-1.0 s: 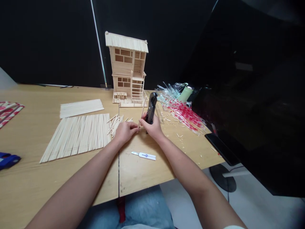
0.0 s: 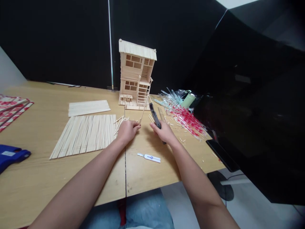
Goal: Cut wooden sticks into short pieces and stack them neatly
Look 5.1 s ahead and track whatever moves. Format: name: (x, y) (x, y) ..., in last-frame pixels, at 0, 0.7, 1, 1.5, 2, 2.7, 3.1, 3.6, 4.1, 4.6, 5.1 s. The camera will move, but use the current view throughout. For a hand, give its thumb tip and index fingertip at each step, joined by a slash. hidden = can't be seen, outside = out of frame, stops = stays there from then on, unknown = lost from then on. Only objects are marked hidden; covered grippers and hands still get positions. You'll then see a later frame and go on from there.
black cutting pliers: (155, 116) (148, 126) (150, 127) (154, 132) (152, 112) (122, 112) (146, 100) (149, 112) (151, 112) (145, 115) (153, 111)
long wooden stick: (143, 113) (150, 113) (152, 116) (139, 116) (126, 116) hidden hidden (146, 119) (147, 120) (144, 124) (150, 130)
short wooden stick piece: (140, 123) (141, 124) (142, 126) (147, 130) (138, 125) (146, 130) (140, 123) (142, 127) stops
left hand: (140, 126)/(141, 128) (138, 128)/(137, 130) (138, 130)/(137, 133) (142, 134)/(141, 137) (132, 126)/(132, 128) (139, 132)/(140, 133) (138, 126)/(138, 127) (143, 128)/(144, 129) (142, 129)/(143, 131) stops
right hand: (149, 124)/(153, 128) (145, 136)/(153, 134) (150, 136)/(156, 134) (157, 139)/(160, 141) (153, 121)/(155, 121) (132, 114)/(128, 112) (147, 112)/(146, 108) (145, 125)/(146, 124) (144, 125)/(146, 123) (143, 128)/(146, 125) (148, 124)/(150, 122)

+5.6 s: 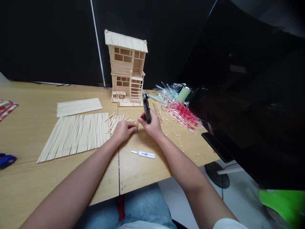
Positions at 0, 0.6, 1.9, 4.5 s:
black cutting pliers: (147, 109) (142, 111) (140, 113) (161, 116)
long wooden stick: (139, 122) (137, 121) (132, 115) hidden
left hand: (137, 128)/(138, 130) (136, 127)/(138, 126) (132, 122)/(132, 126) (139, 125)/(138, 127)
right hand: (139, 118)/(142, 117) (136, 123)/(139, 120) (136, 122)/(143, 122) (161, 126)/(166, 126)

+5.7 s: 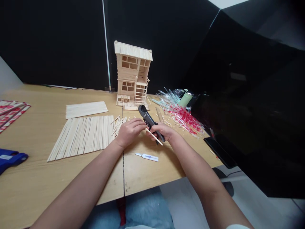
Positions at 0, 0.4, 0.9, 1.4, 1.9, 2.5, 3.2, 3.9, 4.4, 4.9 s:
black cutting pliers: (150, 122) (154, 113) (152, 113) (150, 116) (152, 116) (152, 116) (147, 127) (154, 124) (134, 109) (126, 111)
long wooden stick: (153, 137) (149, 116) (145, 117) (146, 121) (146, 119) (143, 113) (149, 116) (138, 117) (141, 114) (145, 111)
short wooden stick piece: hidden hidden (143, 132) hidden hidden (140, 125) (140, 125) (136, 126) (138, 126) (139, 127)
left hand: (144, 128)/(148, 128) (146, 125)/(145, 125) (144, 132)/(143, 135) (144, 132)/(144, 134) (144, 132)/(143, 134) (141, 128)/(140, 132) (138, 128)/(136, 132) (133, 130)/(131, 132) (127, 124)/(124, 126) (135, 129)/(133, 130)
right hand: (151, 133)/(148, 129) (144, 124)/(148, 121) (143, 124)/(147, 123) (143, 127)/(147, 126) (143, 127)/(148, 126) (147, 124)/(152, 127) (144, 136)/(154, 137) (155, 132)/(160, 134) (142, 116)/(140, 114) (136, 114)/(134, 112)

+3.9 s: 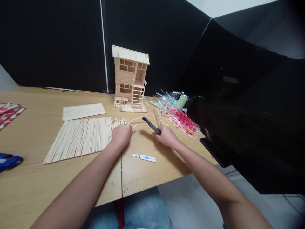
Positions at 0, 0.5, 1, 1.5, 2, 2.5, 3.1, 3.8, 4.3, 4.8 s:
black cutting pliers: (152, 125) (132, 111) (124, 113) (150, 104) (139, 113) (140, 115) (143, 115) (142, 123) (141, 124) (165, 130)
long wooden stick: (135, 119) (139, 116) (142, 113) (145, 110) (138, 123) (139, 125) (139, 124) (134, 122) (134, 124) hidden
left hand: (131, 131)/(129, 134) (124, 126)/(122, 127) (132, 130)/(131, 132) (136, 126)/(136, 127) (136, 131)/(138, 130) (137, 132)/(139, 131) (139, 130)/(139, 132) (132, 126)/(132, 128) (130, 127)/(130, 130) unknown
right hand: (153, 133)/(157, 135) (139, 118)/(138, 115) (134, 116)/(132, 114) (144, 115)/(145, 113) (139, 127)/(139, 123) (137, 127)/(140, 125) (138, 126)/(141, 125) (139, 131)/(147, 132) (140, 133)/(148, 132) (165, 138)/(168, 142)

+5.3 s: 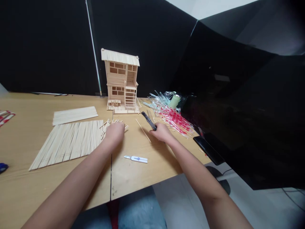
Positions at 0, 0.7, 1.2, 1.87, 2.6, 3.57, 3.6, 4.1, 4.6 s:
black cutting pliers: (149, 121) (140, 112) (142, 113) (139, 116) (148, 121) (139, 132) (139, 132) (141, 132) (145, 130)
long wooden stick: (143, 130) (137, 122) (136, 120) (134, 122) (134, 119) (142, 121) (142, 121) (144, 122) (116, 120)
left hand: (122, 131)/(122, 132) (131, 130)/(131, 131) (131, 134)/(133, 134) (131, 134)/(132, 136) (132, 133)/(133, 134) (128, 135)/(128, 137) stops
right hand: (151, 131)/(153, 131) (137, 125)/(138, 122) (134, 126)/(136, 124) (130, 128)/(134, 126) (143, 129)/(147, 131) (138, 142)/(146, 140) (138, 141)/(146, 140) (144, 140)/(147, 141) (146, 138)/(149, 139)

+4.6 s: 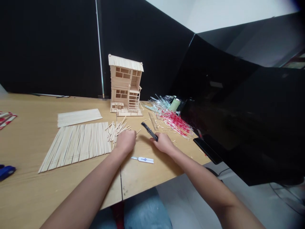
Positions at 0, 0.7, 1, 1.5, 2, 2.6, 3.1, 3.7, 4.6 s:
black cutting pliers: (150, 131) (122, 114) (121, 119) (141, 117) (140, 117) (140, 118) (141, 118) (142, 124) (149, 133)
long wooden stick: (122, 122) (129, 123) (132, 123) (138, 124) (137, 124) (138, 126) (138, 125) (133, 121) (145, 130)
left hand: (134, 136)/(133, 139) (130, 136)/(131, 139) (125, 133)/(127, 136) (135, 132)/(137, 134) (135, 134)/(137, 137) (136, 135)/(138, 136) (136, 133)/(137, 133) (132, 129)/(133, 132) (141, 134)/(139, 137)
right hand: (151, 139)/(154, 140) (131, 120)/(128, 119) (130, 122)/(127, 120) (139, 130)/(139, 128) (137, 131)/(137, 127) (136, 129)/(138, 126) (136, 129)/(138, 126) (140, 132)/(146, 132) (153, 140)/(155, 141)

